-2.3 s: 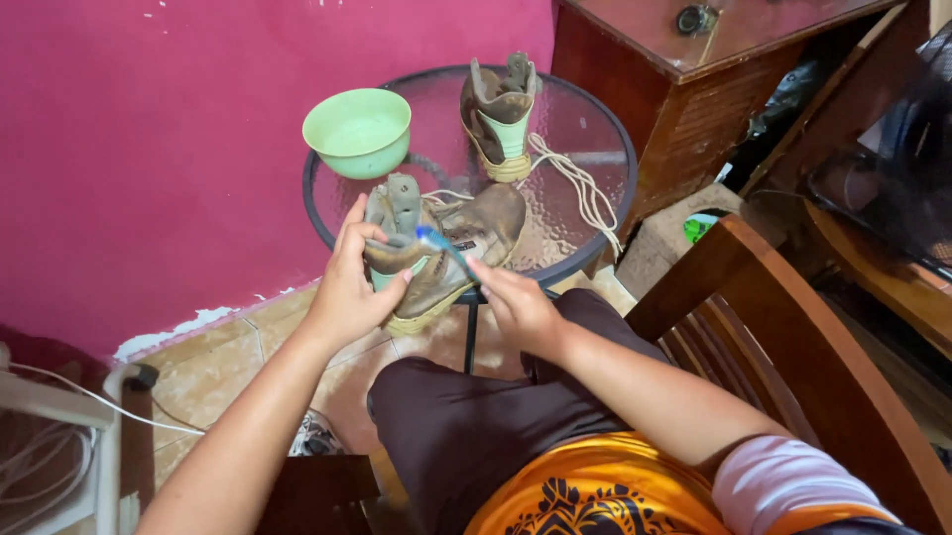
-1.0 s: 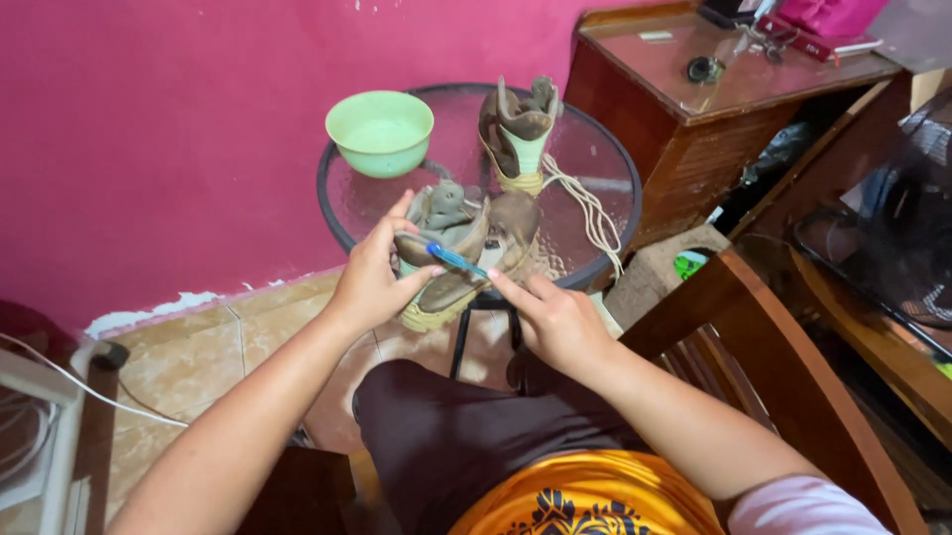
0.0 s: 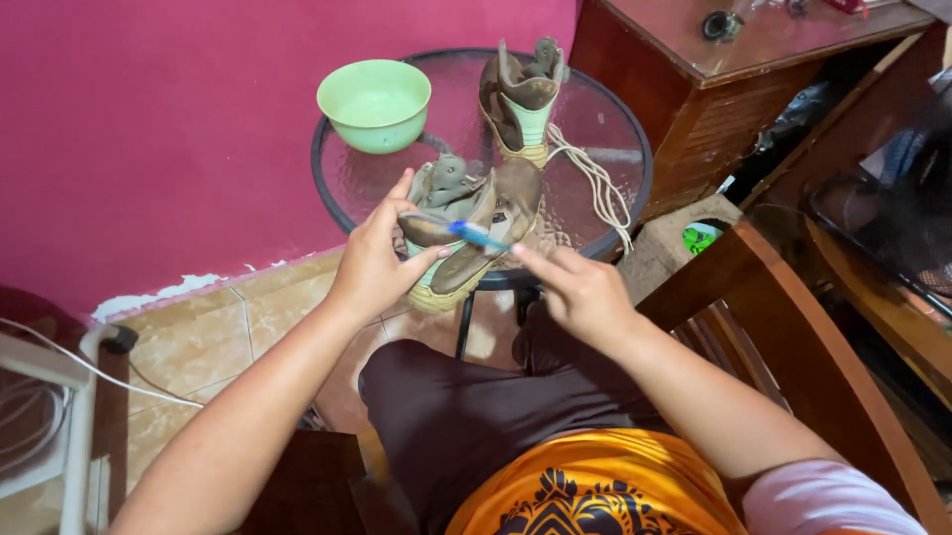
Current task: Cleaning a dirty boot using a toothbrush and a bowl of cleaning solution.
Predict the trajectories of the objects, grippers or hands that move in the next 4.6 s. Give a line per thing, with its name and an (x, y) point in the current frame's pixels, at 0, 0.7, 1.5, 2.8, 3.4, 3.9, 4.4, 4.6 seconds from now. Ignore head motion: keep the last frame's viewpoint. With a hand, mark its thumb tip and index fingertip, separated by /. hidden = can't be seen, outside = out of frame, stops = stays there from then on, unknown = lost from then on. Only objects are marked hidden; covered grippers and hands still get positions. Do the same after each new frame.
brown and mint green boot: (463, 230) (474, 230) (476, 228) (478, 223) (471, 216) stops
blue toothbrush: (488, 241) (504, 249) (478, 255) (475, 260) (479, 253) (484, 246) (527, 222) (484, 248)
left hand: (444, 253)/(416, 214) (444, 271)/(426, 224) (449, 269)/(433, 220) (480, 274)/(448, 223) (470, 264)/(460, 223) (458, 256)/(454, 221) (455, 254)/(460, 218) (453, 251)/(453, 206)
right hand: (551, 278)/(518, 255) (563, 274)/(533, 257) (541, 274)/(506, 255) (535, 273)/(498, 260) (552, 264)/(510, 253) (558, 256)/(522, 247) (608, 236)/(564, 223) (556, 256)/(516, 247)

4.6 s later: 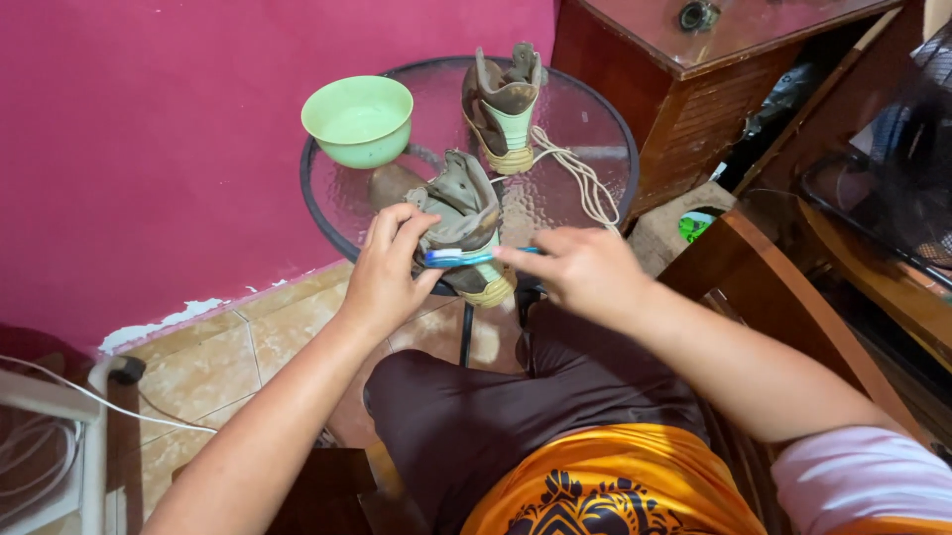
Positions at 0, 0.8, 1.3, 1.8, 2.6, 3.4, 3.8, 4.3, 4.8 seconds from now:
blue toothbrush: (470, 257) (476, 241) (474, 240) (511, 214) (486, 248) (467, 260) (491, 257) (502, 218) (486, 249)
left hand: (442, 262)/(437, 218) (441, 265)/(426, 230) stops
right hand: (542, 260)/(501, 254) (546, 257)/(510, 244) (539, 251)/(502, 240) (550, 239)/(532, 222) (524, 273)/(508, 254) (530, 278)/(498, 257) (550, 264)/(519, 256) (537, 252)/(523, 229) (534, 273)/(513, 254)

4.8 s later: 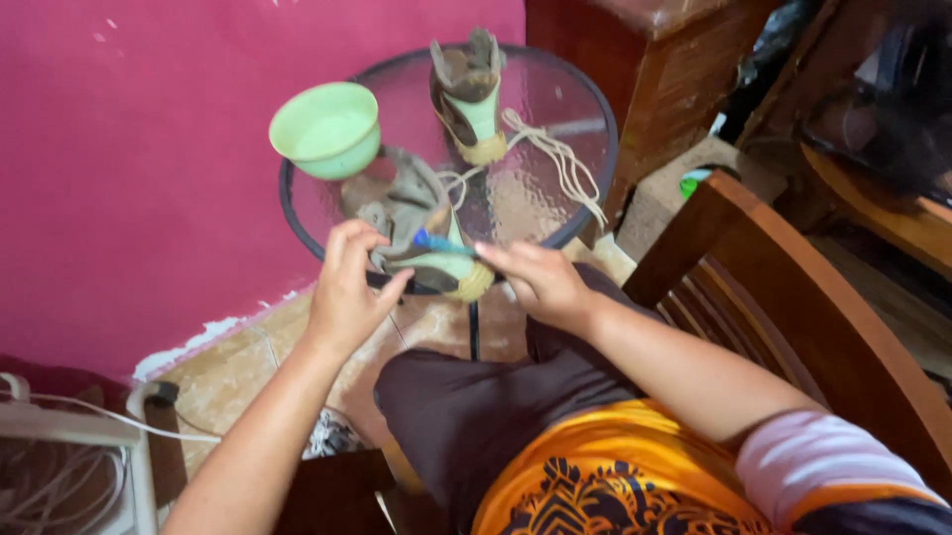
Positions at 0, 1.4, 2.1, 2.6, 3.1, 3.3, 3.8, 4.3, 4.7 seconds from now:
brown and mint green boot: (415, 226) (405, 225) (394, 227) (393, 226) (418, 207) (413, 216) (392, 227) (409, 215) (454, 235)
blue toothbrush: (454, 247) (433, 251) (437, 243) (516, 179) (460, 176) (453, 154) (523, 174) (526, 196) (521, 184)
left hand: (408, 269)/(383, 242) (393, 257)/(373, 225) (401, 256)/(370, 230) (390, 265)/(375, 246) (386, 249)/(378, 239) (369, 249)/(374, 222) (333, 251)/(324, 225) (453, 228)/(407, 211) (427, 252)/(409, 250)
right hand: (506, 264)/(480, 249) (496, 270)/(462, 257) (498, 266)/(462, 250) (544, 218)/(529, 185) (490, 196)/(469, 187) (486, 176)/(468, 162) (553, 183)/(534, 181) (554, 212)/(537, 200) (563, 198)/(540, 190)

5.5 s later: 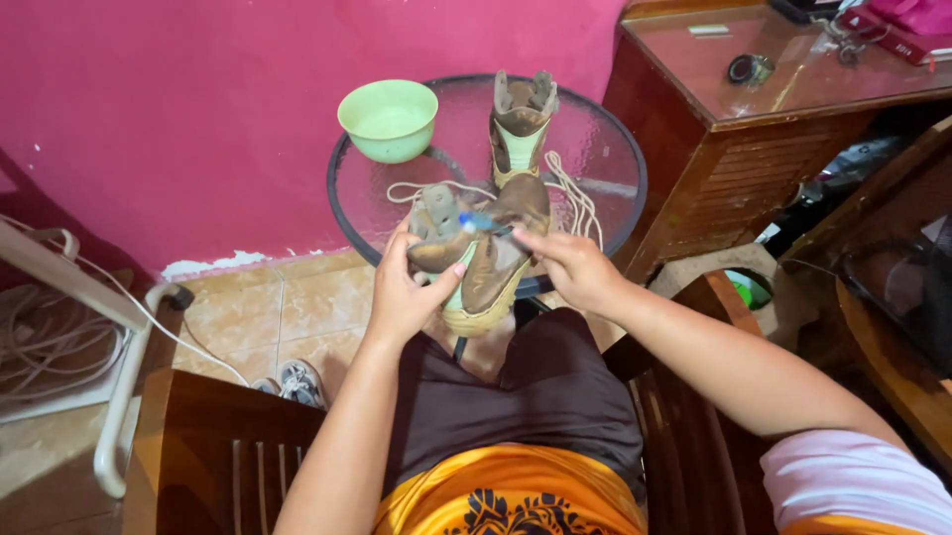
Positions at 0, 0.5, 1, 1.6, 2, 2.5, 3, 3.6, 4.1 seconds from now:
brown and mint green boot: (476, 256) (485, 256) (472, 247) (465, 250) (468, 252) (460, 253) (454, 255) (462, 255) (468, 257)
blue toothbrush: (494, 227) (481, 238) (470, 265) (487, 266) (505, 250) (535, 214) (531, 214) (493, 244) (503, 231)
left hand: (462, 269)/(428, 248) (457, 265)/(424, 267) (417, 263)/(399, 278) (420, 279)/(402, 285) (431, 287)/(411, 300) (422, 290)/(407, 312) (417, 293)/(406, 315) (432, 314)/(416, 332) (441, 307)/(424, 327)
right hand: (542, 254)/(516, 238) (533, 265)/(505, 246) (525, 288)/(495, 270) (544, 280)/(510, 266) (567, 266)/(529, 251) (586, 242)/(557, 222) (577, 239)/(550, 223) (557, 264)/(517, 248) (555, 260)/(521, 236)

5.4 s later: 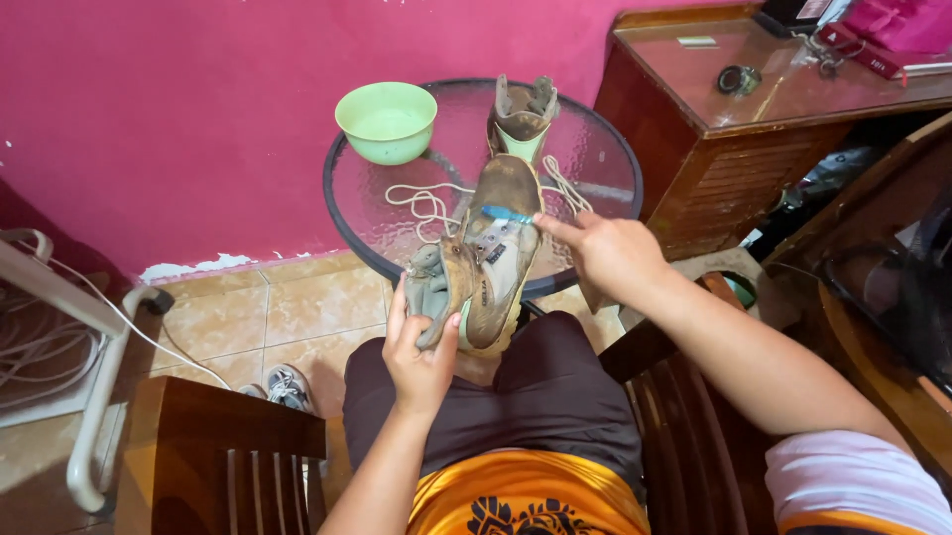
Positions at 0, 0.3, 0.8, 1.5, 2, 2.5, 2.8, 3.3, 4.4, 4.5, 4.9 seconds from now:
brown and mint green boot: (483, 259) (477, 260) (478, 259) (471, 257) (449, 255) (453, 250) (426, 228) (405, 216) (395, 206) (399, 206) (402, 214)
blue toothbrush: (516, 217) (501, 251) (518, 232) (517, 244) (505, 262) (519, 232) (517, 231) (483, 142) (422, 98) (441, 102) (485, 216)
left hand: (456, 313)/(435, 334) (451, 315)/(434, 337) (448, 309)/(431, 332) (437, 299)/(414, 322) (413, 294)/(402, 315) (410, 259)/(395, 272) (387, 220)/(363, 205) (353, 204)/(342, 169) (367, 239)/(354, 187) (371, 241)/(351, 185) (388, 256)/(357, 197)
right hand: (575, 246)/(541, 221) (568, 273)/(530, 252) (575, 265)/(541, 237) (578, 258)/(544, 247) (564, 275)/(532, 264) (570, 256)/(542, 239) (570, 252)/(542, 235) (538, 170)/(510, 150) (451, 107)/(462, 113) (473, 129)/(465, 134) (527, 244)/(506, 226)

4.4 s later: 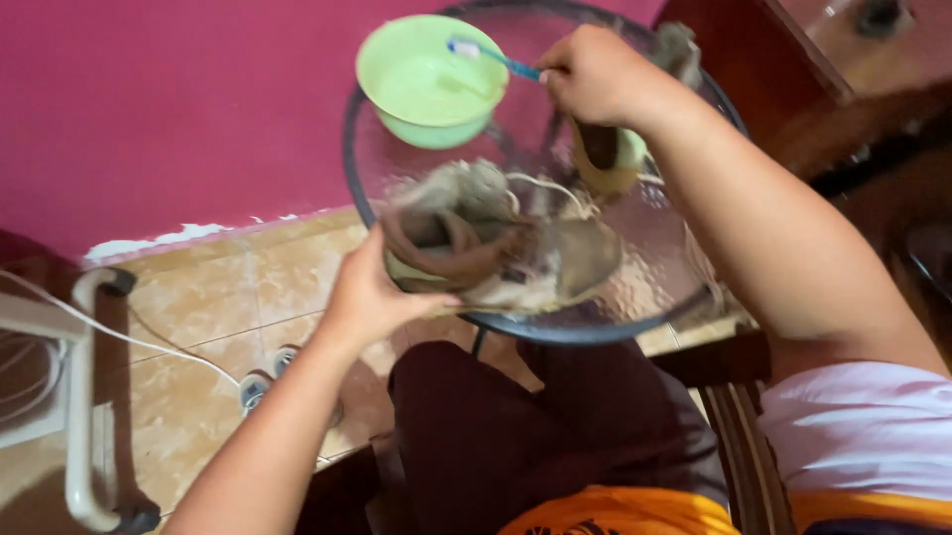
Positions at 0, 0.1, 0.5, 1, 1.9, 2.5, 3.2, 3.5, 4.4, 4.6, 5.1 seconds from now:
brown and mint green boot: (488, 248) (493, 247) (496, 257) (493, 255) (492, 253) (477, 247) (471, 242) stops
blue toothbrush: (503, 61) (545, 77) (610, 254) (574, 239) (596, 270) (612, 251) (533, 283) (591, 240) (552, 273) (597, 239) (624, 223)
left hand: (459, 305)/(419, 216) (462, 305)/(415, 213) (484, 319)/(427, 232) (483, 318)/(421, 227) (479, 293)/(421, 231) (466, 283)/(406, 237) (484, 278)/(391, 246) (478, 277)/(388, 246) (485, 275)/(400, 246) (483, 276)/(402, 250) (473, 278)/(407, 244)
right hand: (547, 77)/(566, 87) (592, 122)/(581, 130) (674, 299)/(643, 272) (635, 279)/(597, 253) (629, 326)/(610, 300) (638, 310)/(624, 283) (585, 336)/(563, 313) (622, 305)/(603, 279) (608, 323)/(580, 300) (630, 296)/(610, 275) (666, 273)/(645, 250)

